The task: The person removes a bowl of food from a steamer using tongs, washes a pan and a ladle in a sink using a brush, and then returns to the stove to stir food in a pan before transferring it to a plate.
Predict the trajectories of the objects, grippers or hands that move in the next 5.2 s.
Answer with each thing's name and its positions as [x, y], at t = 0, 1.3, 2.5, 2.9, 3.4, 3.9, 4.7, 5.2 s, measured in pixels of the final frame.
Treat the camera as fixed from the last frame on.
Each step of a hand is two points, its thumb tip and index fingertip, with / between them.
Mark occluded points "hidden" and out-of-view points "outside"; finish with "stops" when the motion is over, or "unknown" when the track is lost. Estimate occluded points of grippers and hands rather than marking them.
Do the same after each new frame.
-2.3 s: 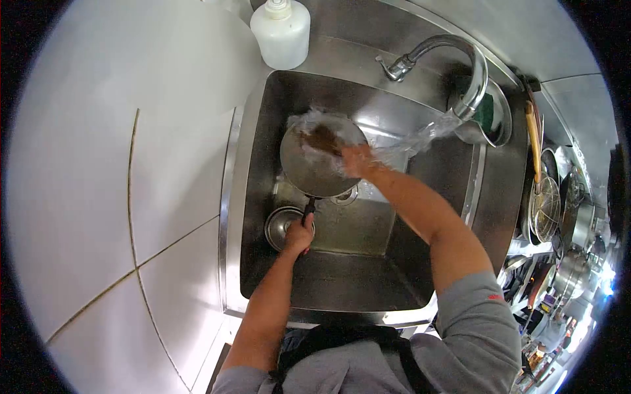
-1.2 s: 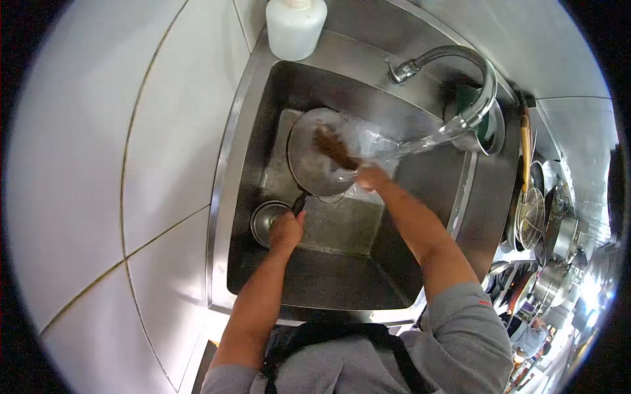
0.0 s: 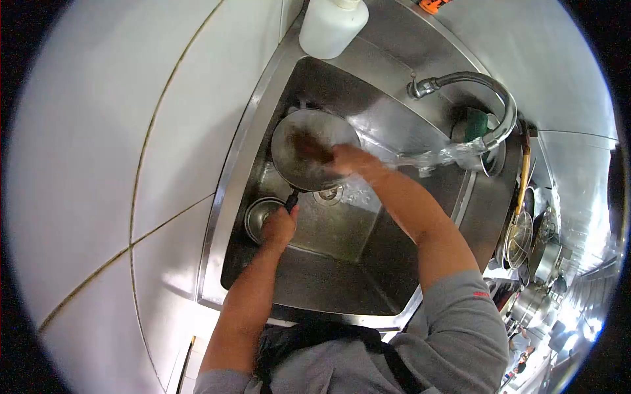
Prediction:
silver wok with black handle: [315, 150] [327, 155] [325, 174] [322, 168] [366, 186] [343, 173] [305, 217] [367, 225]
brown bamboo wok brush: [313, 149] [341, 188] [410, 189] [529, 112] [445, 52] stops
left hand: [297, 206]/[284, 217] [298, 211]/[286, 214] [291, 251]/[288, 247] [277, 296]/[273, 286] [314, 325]/[305, 313] [276, 304]/[272, 282] [242, 359]/[230, 353] [264, 355]/[253, 349]
right hand: [337, 156]/[343, 152] [360, 202]/[369, 196] [395, 231]/[410, 212] [515, 149]/[544, 150] [459, 153]/[455, 143] [384, 228]/[373, 213] [422, 196]/[431, 174] [355, 332]/[360, 316]

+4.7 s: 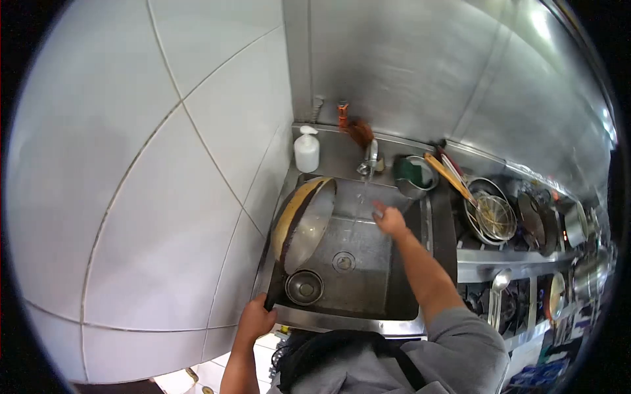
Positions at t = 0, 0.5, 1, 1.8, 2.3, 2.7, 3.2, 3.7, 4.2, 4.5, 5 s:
silver wok with black handle: [306, 224] [339, 227] [414, 276] [477, 320] stops
round metal sink strainer: [343, 262] [343, 262] [343, 262] [343, 262] [343, 262] [343, 262] [343, 262] [343, 262] [343, 262] [345, 261] [385, 289]
left hand: [275, 310]/[267, 306] [291, 315]/[284, 310] [346, 371]/[345, 364] [458, 385]/[453, 385] outside [354, 253]/[350, 253] [334, 251]/[328, 247] [336, 241]/[332, 240] [341, 254]/[338, 247] [341, 257]/[339, 252] [380, 288]/[381, 281]
right hand: [375, 215]/[375, 202] [365, 316]/[367, 307] [381, 386]/[385, 377] outside outside outside outside outside outside outside [407, 315]/[408, 315]

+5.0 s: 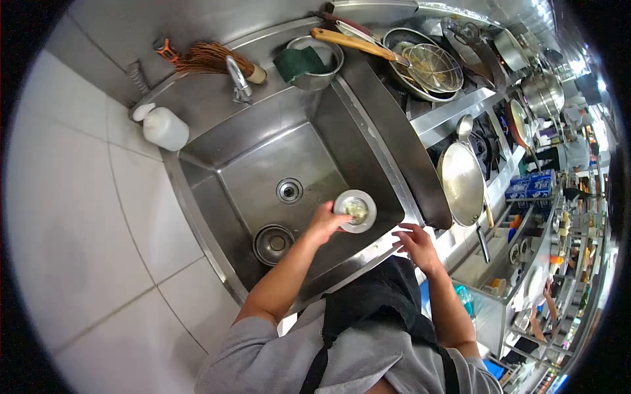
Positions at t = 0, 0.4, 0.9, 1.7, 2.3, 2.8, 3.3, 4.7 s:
round metal sink strainer: [355, 211] [415, 241] [494, 326] [483, 316] [465, 323] [455, 287] [386, 213] [294, 194]
left hand: [351, 218]/[346, 205] [408, 244]/[407, 239] [417, 243]/[416, 221] [397, 218]/[393, 201] [393, 218]/[393, 199] [420, 245]/[416, 224] [393, 221]/[390, 215] [334, 158]/[329, 145]
right hand: [401, 234]/[399, 230] [428, 250]/[427, 244] [494, 335]/[496, 333] [480, 320]/[481, 318] [465, 323]/[464, 323] [465, 293]/[462, 291] [443, 265]/[438, 258] [428, 312]/[426, 313]

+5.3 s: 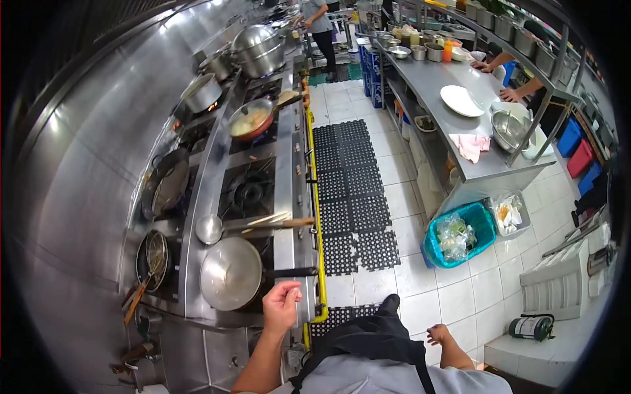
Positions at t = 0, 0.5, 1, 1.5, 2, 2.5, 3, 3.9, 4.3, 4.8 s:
glass lid with black knob: [250, 117] [250, 117] [250, 117] [250, 117] [250, 117] [250, 116] [230, 132] [225, 262] stops
left hand: [294, 287]/[297, 284] [336, 181]/[335, 188] [298, 109]/[300, 119] [280, 94]/[279, 100] [256, 93]/[250, 99] [249, 102]/[241, 108] [221, 115]/[215, 125] [207, 246]/[205, 260] [268, 133]/[265, 139] [287, 103]/[294, 108]
right hand: [427, 330]/[427, 332] [451, 287]/[451, 288] [437, 223]/[439, 226] [410, 167]/[411, 171] [370, 102]/[371, 105] [384, 116]/[386, 120] [366, 125]/[367, 128] [341, 121]/[343, 122] [340, 124]/[343, 125] [368, 116]/[370, 119]

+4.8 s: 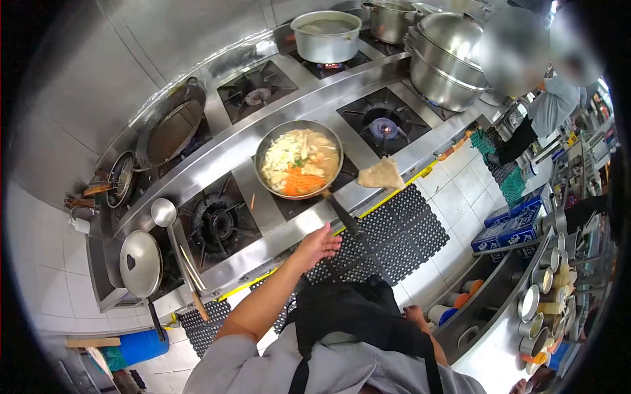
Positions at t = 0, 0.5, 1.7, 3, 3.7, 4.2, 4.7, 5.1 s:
long metal ladle with wooden handle: [180, 260] [180, 260] [179, 256] [335, 174] [343, 189] [366, 138] [360, 122] [356, 129]
left hand: [328, 224]/[336, 234] [334, 216]/[331, 225] [200, 297]/[200, 303] [331, 208]/[330, 215] [329, 207]/[329, 213] [317, 212]/[317, 217] stops
right hand: [403, 307]/[404, 308] [436, 291]/[434, 292] [375, 277]/[380, 278] [381, 205]/[380, 197] [383, 234]/[387, 221] [432, 160]/[425, 149] [412, 104]/[400, 100] [408, 111]/[396, 104]

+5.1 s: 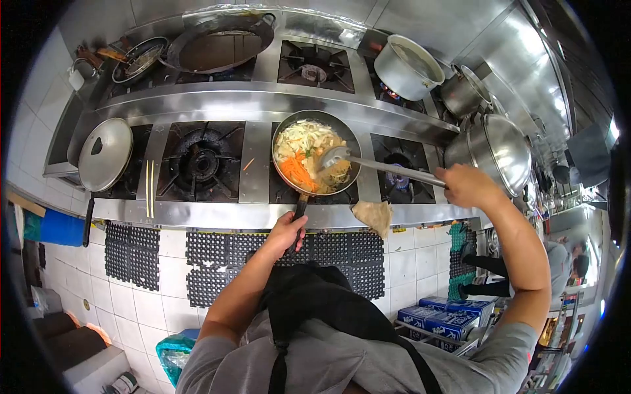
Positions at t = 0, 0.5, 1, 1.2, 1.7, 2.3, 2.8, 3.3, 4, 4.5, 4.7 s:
long metal ladle with wooden handle: [392, 169] [397, 187] [375, 205] [366, 214] [360, 214] [349, 193] [353, 189] [357, 186] [361, 180] [359, 181] [357, 189]
right hand: [451, 191]/[445, 178] [455, 222]/[448, 216] [417, 259]/[411, 249] [397, 264]/[396, 258] [382, 267]/[385, 265] [394, 234]/[387, 213] [401, 226]/[394, 206] [395, 228]/[391, 205] [392, 225]/[390, 205] [380, 231]/[379, 213] [387, 241]/[385, 223]

